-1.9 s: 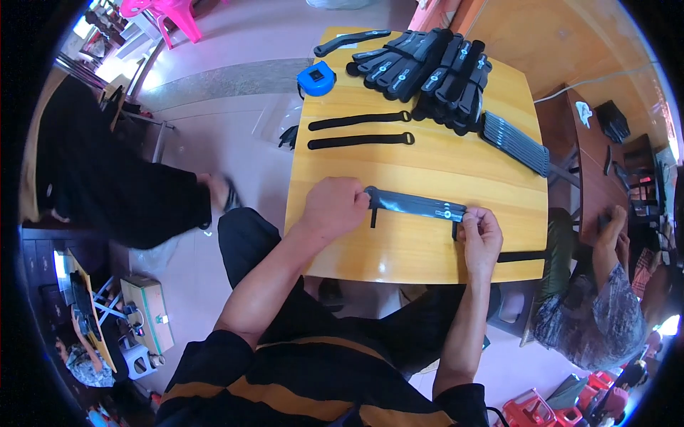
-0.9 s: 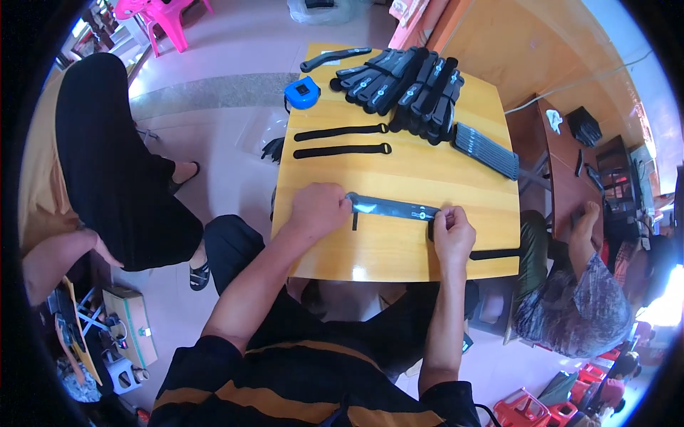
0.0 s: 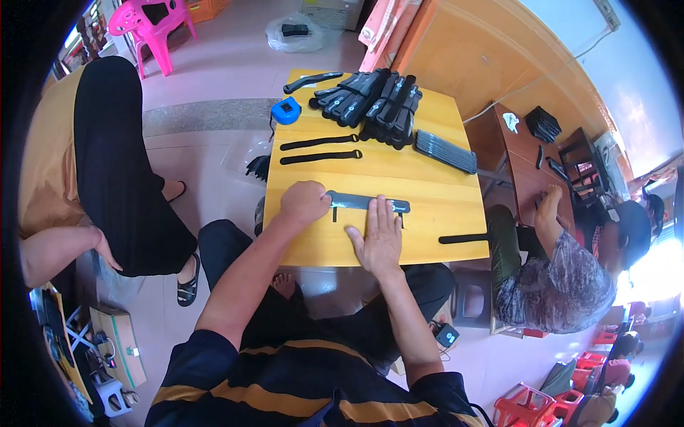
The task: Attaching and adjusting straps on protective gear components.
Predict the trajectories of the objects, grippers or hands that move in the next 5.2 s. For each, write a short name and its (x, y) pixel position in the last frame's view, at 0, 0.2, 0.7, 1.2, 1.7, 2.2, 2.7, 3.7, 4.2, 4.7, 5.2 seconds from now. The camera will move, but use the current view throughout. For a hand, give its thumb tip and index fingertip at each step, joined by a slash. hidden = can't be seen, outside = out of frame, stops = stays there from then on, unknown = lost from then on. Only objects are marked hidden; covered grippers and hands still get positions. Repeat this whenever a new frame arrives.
black strap with buckle and white logo: (321, 156) (321, 156) (321, 156) (321, 156) (321, 156) (321, 156) (323, 156) (341, 276) (336, 291) (334, 291) (340, 291)
left hand: (327, 199)/(319, 201) (327, 199)/(319, 202) (329, 199)/(321, 201) (331, 196)/(323, 197) (332, 197)/(321, 198) (327, 200)/(318, 200) (330, 157)/(323, 150) (335, 262)/(333, 259) (326, 249)/(327, 247) (308, 259)/(308, 241) (283, 228)/(280, 227)
right hand: (347, 229)/(375, 201) (363, 229)/(396, 207) (372, 226)/(407, 211) (340, 226)/(365, 195) (391, 222)/(416, 201) (354, 222)/(379, 197) (389, 234)/(411, 210) (348, 236)/(341, 237) (330, 253)/(326, 259) (320, 262)/(321, 270) (332, 259)/(327, 268)

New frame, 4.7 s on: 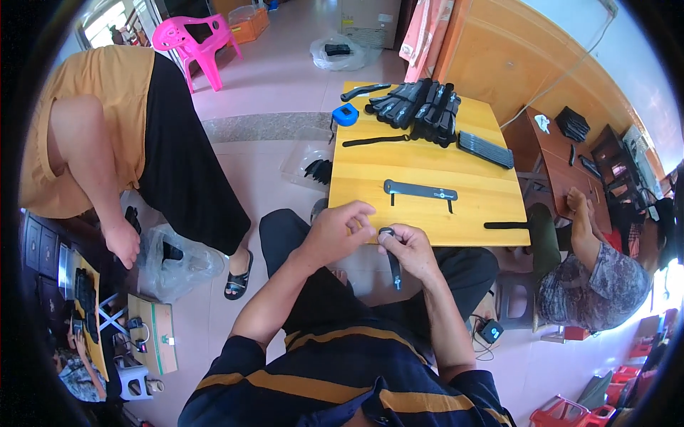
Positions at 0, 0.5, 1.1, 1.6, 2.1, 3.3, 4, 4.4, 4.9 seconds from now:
black strap with buckle and white logo: (392, 259) (399, 258) (389, 243) (403, 227) (420, 202) (421, 196) stops
left hand: (370, 230)/(371, 215) (346, 210)/(342, 209) (371, 242)/(369, 240) (368, 211)/(364, 213) (379, 200)/(375, 204) stops
right hand: (379, 237)/(380, 246) (390, 234)/(386, 244) (378, 245)/(381, 250) (416, 240)/(415, 245) (452, 208)/(449, 209) (455, 203)/(456, 201) stops

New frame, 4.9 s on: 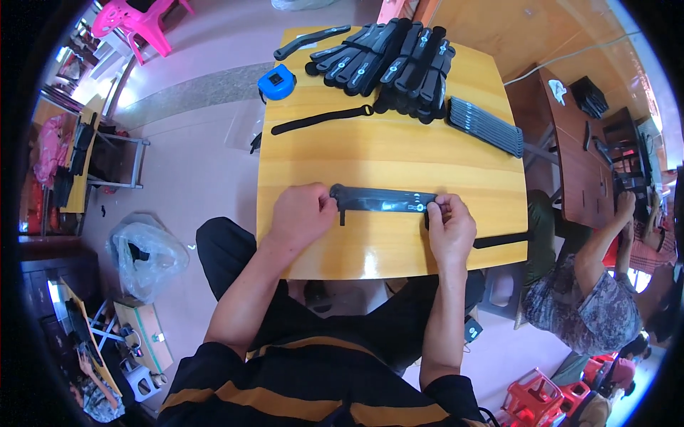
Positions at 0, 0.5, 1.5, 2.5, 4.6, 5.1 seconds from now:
black strap with buckle and white logo: (322, 116) (322, 116) (322, 116) (322, 116) (323, 117) (306, 136)
left hand: (330, 201)/(323, 206) (333, 200)/(324, 204) (335, 191)/(329, 191) (334, 189)/(315, 200) (314, 134)/(312, 113) (285, 145)/(283, 147)
right hand: (432, 206)/(439, 202) (410, 212)/(419, 197) (377, 219)/(419, 192) (398, 218)/(436, 195) (399, 234)/(438, 209) (416, 235)/(441, 215)

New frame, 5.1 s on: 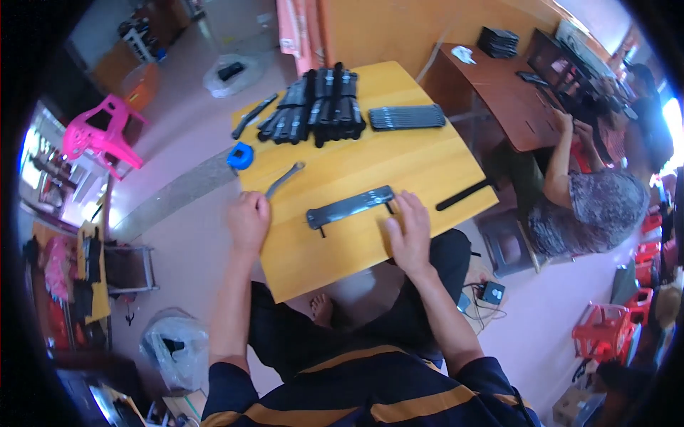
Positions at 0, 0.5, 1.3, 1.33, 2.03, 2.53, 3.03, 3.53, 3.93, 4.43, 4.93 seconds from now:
black strap with buckle and white logo: (276, 185) (356, 256) (352, 261) (353, 258) (354, 223) (355, 218) stops
left hand: (263, 197)/(263, 200) (341, 270)/(342, 268) (318, 258)/(316, 259) (315, 257)/(314, 257) (311, 235)/(310, 239) (311, 233)/(309, 237) stops
right hand: (387, 222)/(398, 198) (361, 235)/(349, 236) (359, 265)/(365, 265) (363, 263)/(367, 262) (393, 208)/(392, 202) (397, 199)/(397, 197) stops

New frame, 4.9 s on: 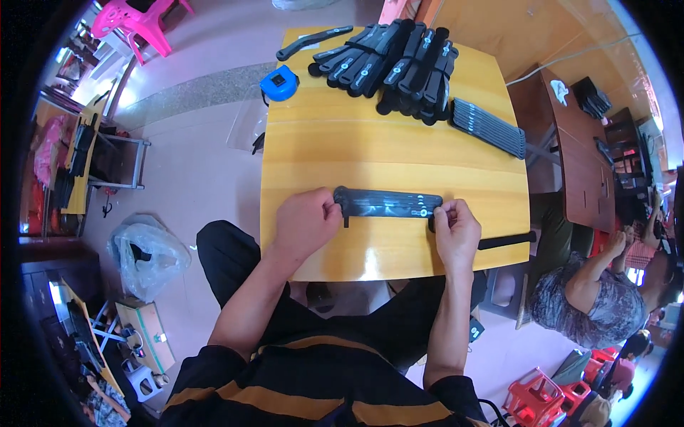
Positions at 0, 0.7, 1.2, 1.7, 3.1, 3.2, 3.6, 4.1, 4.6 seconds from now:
left hand: (334, 208)/(327, 211) (339, 200)/(327, 199) (339, 197)/(325, 198) (340, 194)/(321, 195) (339, 193)/(316, 199) (339, 195)/(318, 201) (336, 194)/(315, 202) (333, 190)/(311, 201) (314, 215)/(305, 227)
right hand: (441, 208)/(444, 212) (377, 221)/(389, 192) unknown

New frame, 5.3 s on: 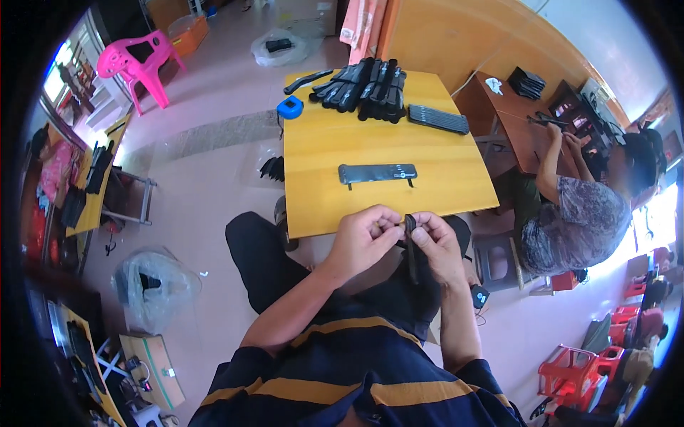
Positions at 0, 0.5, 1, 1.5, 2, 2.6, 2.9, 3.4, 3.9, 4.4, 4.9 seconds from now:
black strap with buckle: (411, 246) (382, 263) (376, 263) (373, 270) (378, 279) (376, 281) (373, 283) (374, 282) (383, 266) (393, 261) (389, 239)
left hand: (400, 231)/(400, 221) (389, 238)/(390, 233) (388, 232)/(386, 232) (388, 241)/(387, 238) (379, 249)/(379, 248) (375, 254)/(375, 253) (375, 257)/(374, 256) (376, 252)/(377, 253) (385, 246)/(388, 240) (377, 235)/(383, 234) (377, 241)/(380, 234)
right hand: (413, 230)/(407, 222) (396, 246)/(393, 240) (397, 239)/(393, 239) (396, 242)/(395, 243) (391, 252)/(393, 252) (387, 258)/(391, 258) (385, 260)/(388, 259) (387, 260)/(389, 259) (398, 246)/(400, 248) (391, 245)/(391, 239) (401, 241)/(406, 232)

